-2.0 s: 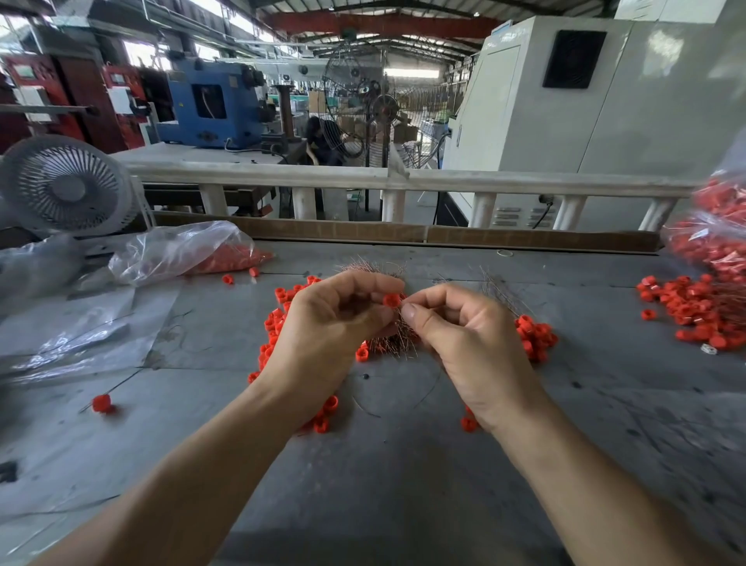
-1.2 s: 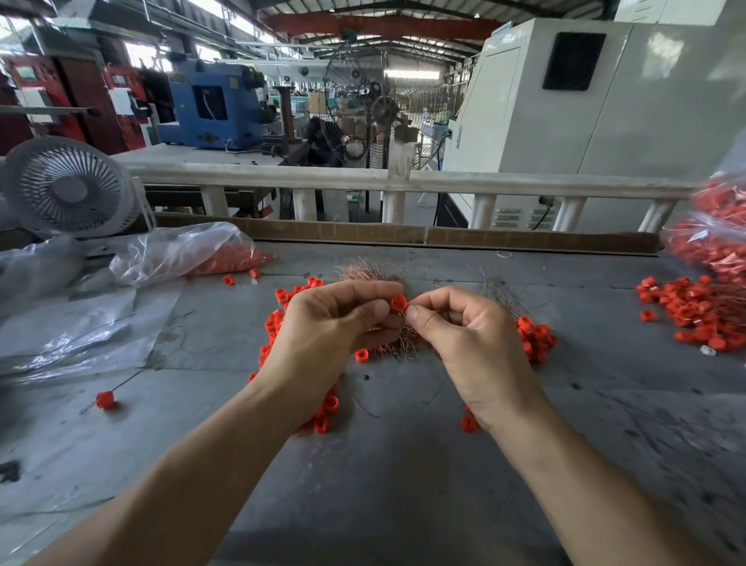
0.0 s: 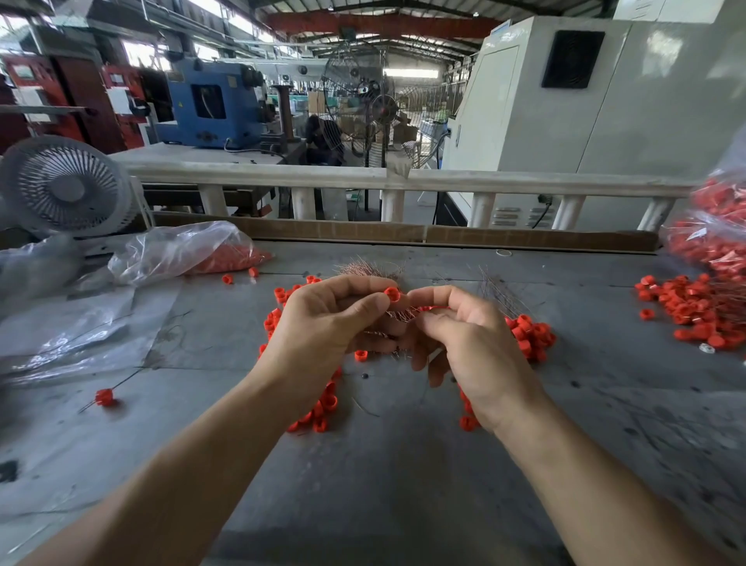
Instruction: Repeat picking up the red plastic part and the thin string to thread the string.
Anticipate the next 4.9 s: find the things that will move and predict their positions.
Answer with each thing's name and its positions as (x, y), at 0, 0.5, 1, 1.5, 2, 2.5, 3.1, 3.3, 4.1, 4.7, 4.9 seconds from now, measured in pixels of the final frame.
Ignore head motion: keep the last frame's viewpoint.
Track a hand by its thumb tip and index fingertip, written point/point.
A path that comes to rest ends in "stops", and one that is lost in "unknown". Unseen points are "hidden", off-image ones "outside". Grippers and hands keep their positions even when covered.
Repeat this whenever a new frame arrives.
red plastic cap: (392, 294) (390, 292) (394, 300) (396, 303) (399, 302) (403, 302) (401, 304) (398, 299) (404, 304) (394, 306) (401, 309)
thin copper-colored string: (413, 309) (413, 307) hidden hidden hidden hidden hidden hidden hidden (441, 263) (398, 256)
small red plastic insert: hidden hidden hidden hidden (444, 272) (408, 299) (402, 301) (398, 296) (404, 302) hidden hidden
left hand: (385, 302)/(394, 293) (384, 296)/(393, 291) (388, 302)/(396, 298) (392, 304)/(399, 299) (395, 304)/(401, 299) (399, 305)/(407, 299) (396, 307)/(404, 304) (392, 300)/(405, 303) (389, 304)/(407, 315) (383, 313)/(391, 308) (386, 310)/(394, 310)
right hand: (423, 315)/(405, 302) (428, 310)/(413, 303) (454, 365)/(449, 354) (468, 340)/(481, 355) (447, 279)/(447, 274) (414, 309)/(411, 302) (412, 310)/(406, 304) (403, 313)/(399, 297) (410, 305)/(410, 312) (396, 319)/(389, 293) (396, 317)/(395, 303)

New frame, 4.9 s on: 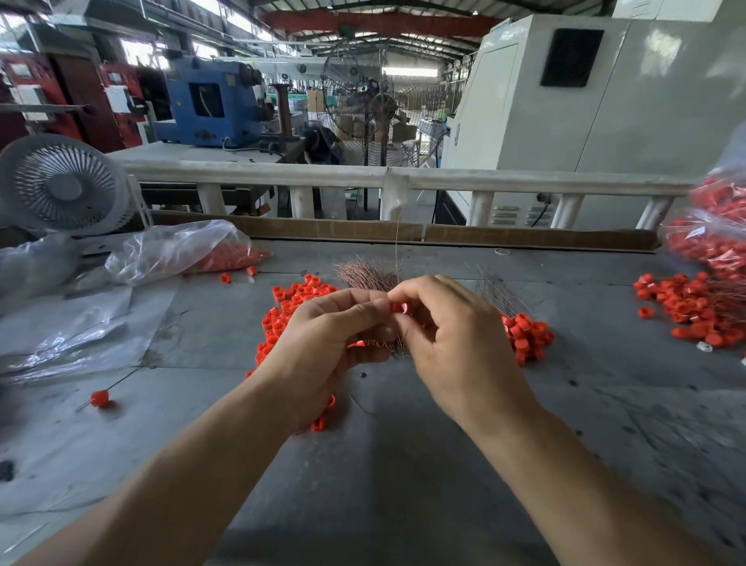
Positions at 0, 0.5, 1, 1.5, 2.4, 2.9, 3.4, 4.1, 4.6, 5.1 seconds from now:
red plastic cap: (399, 307) (435, 310) (473, 314) (513, 318) stops
thin copper-colored string: (396, 254) (451, 285) (489, 307) (488, 306) (488, 306) (488, 306) hidden hidden hidden hidden
red plastic cap: hidden hidden hidden hidden hidden (343, 319) (359, 313) (384, 302) (386, 297) (392, 298)
thin copper-colored string: hidden hidden hidden hidden hidden hidden (380, 306) (398, 295) (397, 297) (400, 301)
left hand: (385, 308)/(392, 308) (369, 314)/(378, 319) (349, 337)/(353, 340) (375, 343)/(352, 338) (361, 315)/(364, 306) (367, 320)/(373, 309) (372, 318)/(387, 309) (386, 319)/(398, 288) (384, 313)/(390, 290) (385, 312)/(400, 284)
right hand: (394, 316)/(393, 301) (436, 301)/(434, 291) (520, 315)/(517, 305) (357, 382)/(369, 378) (398, 342)/(412, 342) (401, 324)/(403, 328) (391, 310)/(388, 302) (409, 296)/(403, 298) (404, 298)/(402, 304) (400, 305)/(398, 312)

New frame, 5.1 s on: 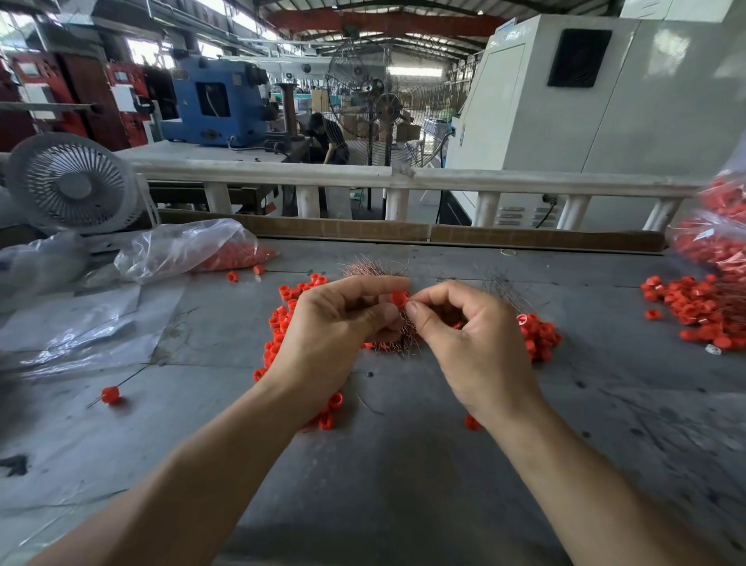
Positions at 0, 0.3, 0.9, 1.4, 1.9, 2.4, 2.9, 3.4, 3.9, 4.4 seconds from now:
thin copper-colored string: (408, 301) (408, 302) (417, 302) (422, 300) (423, 303) (425, 302) (424, 303) hidden hidden hidden
left hand: (393, 312)/(409, 284) (387, 307)/(405, 285) (388, 298)/(400, 286) (386, 300)/(393, 285) (387, 301)/(394, 287) stops
right hand: (408, 305)/(406, 312) (409, 305)/(409, 314) (421, 308)/(410, 287) (473, 310)/(474, 315) (454, 355)/(471, 358) (476, 325)/(480, 327) (505, 304)/(503, 293) (473, 380)/(478, 374) (461, 378)/(464, 375) (463, 364)/(455, 366)

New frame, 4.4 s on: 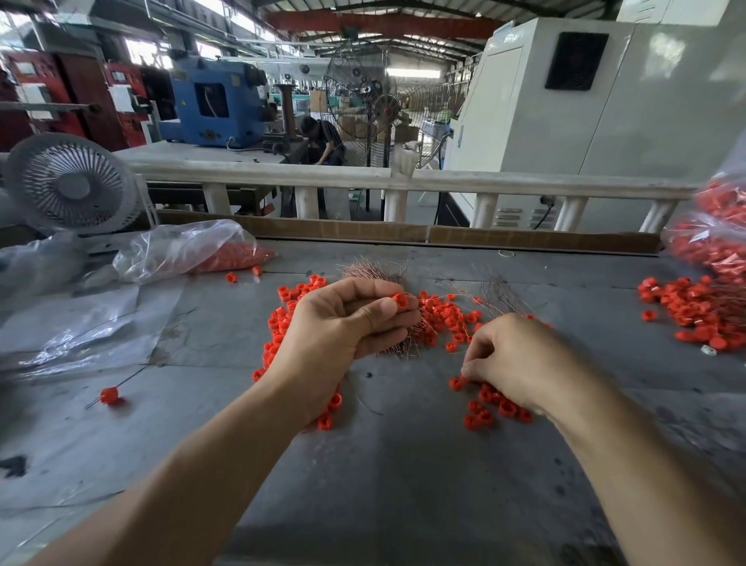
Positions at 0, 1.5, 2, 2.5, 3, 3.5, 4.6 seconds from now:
red plastic cap: (400, 301) (405, 296) (404, 295) (404, 298) (409, 302) (405, 298) (385, 337)
left hand: (393, 304)/(398, 291) (399, 301)/(404, 291) (398, 302)/(402, 294) (400, 305)/(404, 298) (398, 302)/(405, 305) (399, 296)/(400, 301) (337, 270)/(349, 279)
right hand: (462, 364)/(454, 367) (414, 304)/(411, 298) (418, 300)/(412, 297) (412, 305)/(415, 297) (421, 305)/(419, 304) (401, 302)/(397, 286) (389, 339)/(375, 326)

